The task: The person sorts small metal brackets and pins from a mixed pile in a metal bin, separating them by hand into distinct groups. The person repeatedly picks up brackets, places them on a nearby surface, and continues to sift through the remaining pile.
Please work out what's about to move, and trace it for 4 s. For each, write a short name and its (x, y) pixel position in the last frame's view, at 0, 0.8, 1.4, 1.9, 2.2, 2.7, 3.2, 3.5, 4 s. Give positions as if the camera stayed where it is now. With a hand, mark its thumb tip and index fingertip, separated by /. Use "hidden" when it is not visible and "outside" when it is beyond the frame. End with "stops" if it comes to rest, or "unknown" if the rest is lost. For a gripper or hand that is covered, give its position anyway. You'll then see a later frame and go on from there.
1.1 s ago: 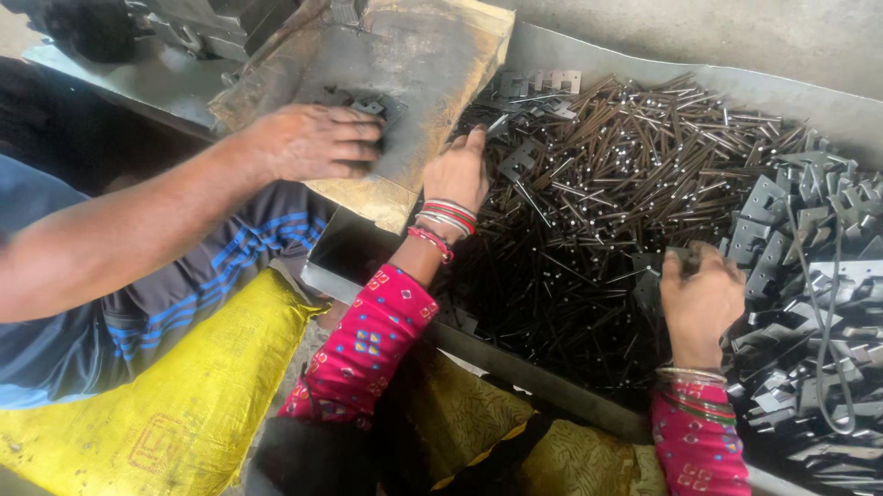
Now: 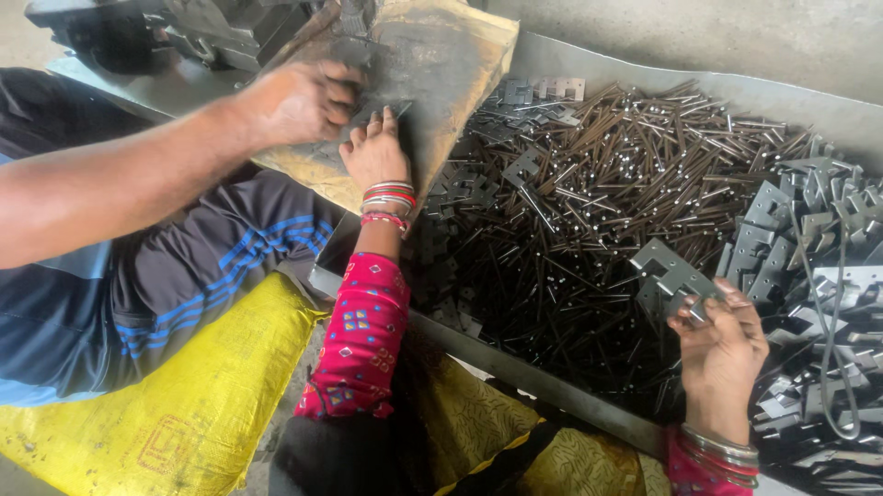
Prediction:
grey notched hinge bracket: (676, 278) (707, 325) (607, 279) (697, 287) (637, 267) (607, 229) (588, 198) (559, 164) (428, 111)
silver notched hinge bracket: hidden hidden (538, 181) (574, 208) (626, 266) (601, 230) (583, 199) (555, 164) (423, 111)
grey notched hinge bracket: hidden hidden hidden hidden hidden (661, 305) (737, 270) (767, 322) (706, 330)
left hand: (387, 131)/(385, 98) (463, 245)/(458, 242) (524, 192)/(520, 181) (578, 191)/(579, 198) (614, 285)/(618, 253) (573, 255)/(591, 222) (554, 223)/(569, 201) (526, 198)/(544, 166) (426, 130)/(429, 108)
right hand: (712, 300)/(719, 283) (732, 302)/(730, 293) (607, 294)/(618, 288) (715, 277)/(698, 274) (658, 270)/(624, 269) (685, 302)/(696, 297) (776, 298)/(771, 292) (810, 308)/(786, 306) (757, 287)/(737, 295)

